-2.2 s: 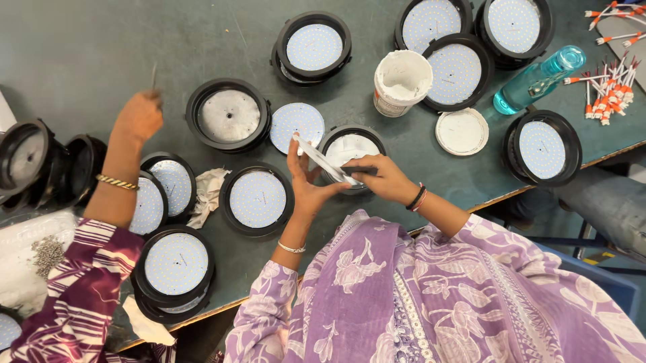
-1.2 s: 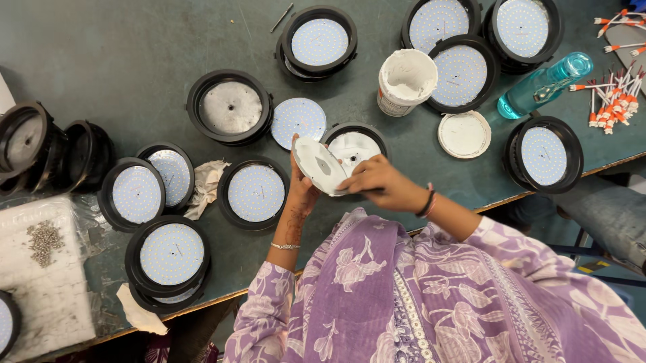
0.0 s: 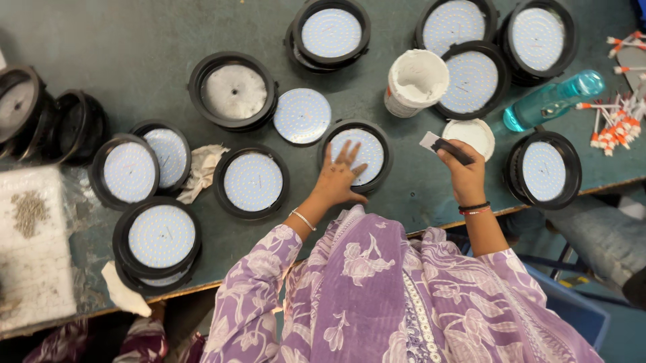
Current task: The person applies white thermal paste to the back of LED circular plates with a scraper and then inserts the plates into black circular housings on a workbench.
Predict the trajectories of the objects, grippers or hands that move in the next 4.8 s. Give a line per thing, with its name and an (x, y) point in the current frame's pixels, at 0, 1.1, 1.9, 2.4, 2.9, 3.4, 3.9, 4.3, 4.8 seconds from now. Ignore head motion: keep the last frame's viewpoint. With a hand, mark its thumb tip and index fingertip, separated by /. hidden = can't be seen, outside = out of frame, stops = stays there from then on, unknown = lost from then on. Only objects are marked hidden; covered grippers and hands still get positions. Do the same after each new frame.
black-handled scraper: (445, 148) (438, 67) (418, 78) (412, 75) (355, 143) (370, 155) (342, 177) (370, 165) (374, 174)
round white LED plate: (356, 156) (246, 185) stops
black circular housing: (233, 90) (228, 92) (380, 140) (366, 145) (352, 165) (355, 166) (357, 164) stops
left hand: (364, 200)/(364, 164) (224, 122)/(194, 120) (353, 157)/(340, 136) (341, 159)/(323, 134) (330, 158)/(323, 148) (333, 158)/(329, 148) (332, 154)/(331, 144) (332, 150)/(333, 142) (341, 153)/(339, 144)
right hand: (441, 154)/(443, 144) (436, 72)/(433, 60) (418, 92)/(416, 89) (412, 89)/(407, 84) (361, 157)/(355, 147) (374, 163)/(375, 155) (347, 180)/(338, 172) (384, 177)/(372, 177) (382, 185)/(372, 176)

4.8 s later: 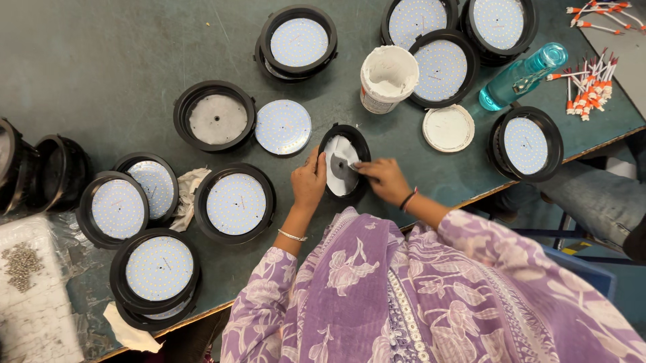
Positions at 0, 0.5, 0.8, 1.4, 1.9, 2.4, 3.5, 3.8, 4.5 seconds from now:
black-handled scraper: (360, 169) (344, 150) (352, 179) (356, 181) (394, 127) (388, 71) (362, 99) (344, 139) (352, 138)
round white LED plate: (283, 126) (283, 126) (283, 126) (283, 126) (284, 124) (314, 102) (343, 134) (336, 158) (329, 176)
left hand: (323, 155)/(320, 146) (328, 154)/(325, 144) (323, 152)/(319, 143) (313, 158)/(310, 149) (298, 153)/(286, 104) (330, 121)/(296, 69) (314, 126)/(349, 120) (311, 157)/(337, 147) (326, 200)/(313, 142)
right hand: (370, 179)/(359, 172) (353, 157)/(344, 149) (365, 188)/(349, 185) (367, 184)/(351, 183) (390, 132)/(387, 122) (394, 77)/(386, 67) (363, 105)/(359, 94) (343, 143)/(336, 134) (342, 147)/(339, 136)

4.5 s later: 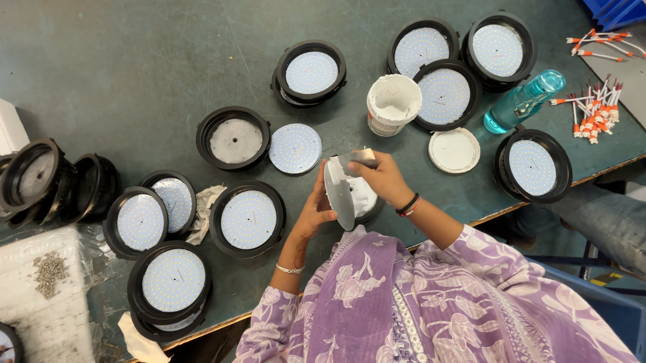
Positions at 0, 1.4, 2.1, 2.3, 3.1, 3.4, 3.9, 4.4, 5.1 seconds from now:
black-handled scraper: (361, 158) (354, 181) (357, 178) (340, 163) (364, 194) (406, 165) (412, 167) (404, 157) (413, 81)
black circular housing: (353, 192) (353, 192) (353, 192) (353, 192) (353, 192) (353, 192) (348, 185) (290, 177) (247, 214)
round white LED plate: (339, 194) (323, 185) (319, 176) (329, 182) (320, 178) (347, 186) (348, 186) (290, 179) (247, 215)
left hand: (336, 217)/(325, 162) (292, 177)/(314, 160) (325, 192)/(293, 148) (311, 194)/(308, 152) (326, 181)/(290, 150) (362, 211)/(348, 169) (334, 186)/(318, 162) (265, 189)/(250, 181) (207, 186)/(197, 188)
right hand: (353, 166)/(350, 156) (356, 187)/(347, 184) (351, 184)/(345, 177) (344, 170)/(332, 162) (365, 197)/(356, 191) (401, 170)/(401, 163) (406, 172)/(409, 164) (400, 163)/(402, 153) (412, 88)/(410, 79)

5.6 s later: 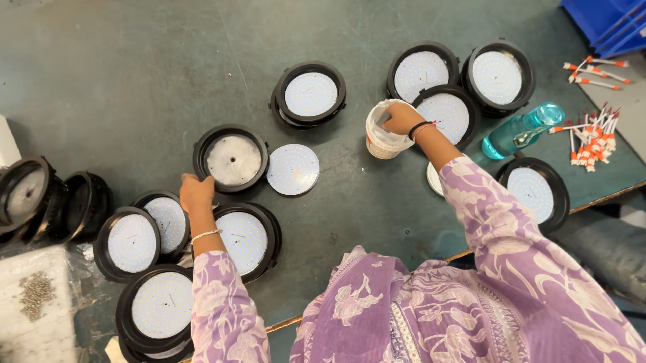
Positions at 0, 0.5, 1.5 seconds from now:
black-handled scraper: (383, 120) (382, 122) (367, 144)
black circular housing: (231, 158) (335, 175) (356, 184)
left hand: (207, 174)/(192, 176) (298, 182)/(295, 176) (330, 192)/(321, 182)
right hand: (385, 127)/(382, 122) (385, 132)/(383, 124) (371, 148)/(364, 144)

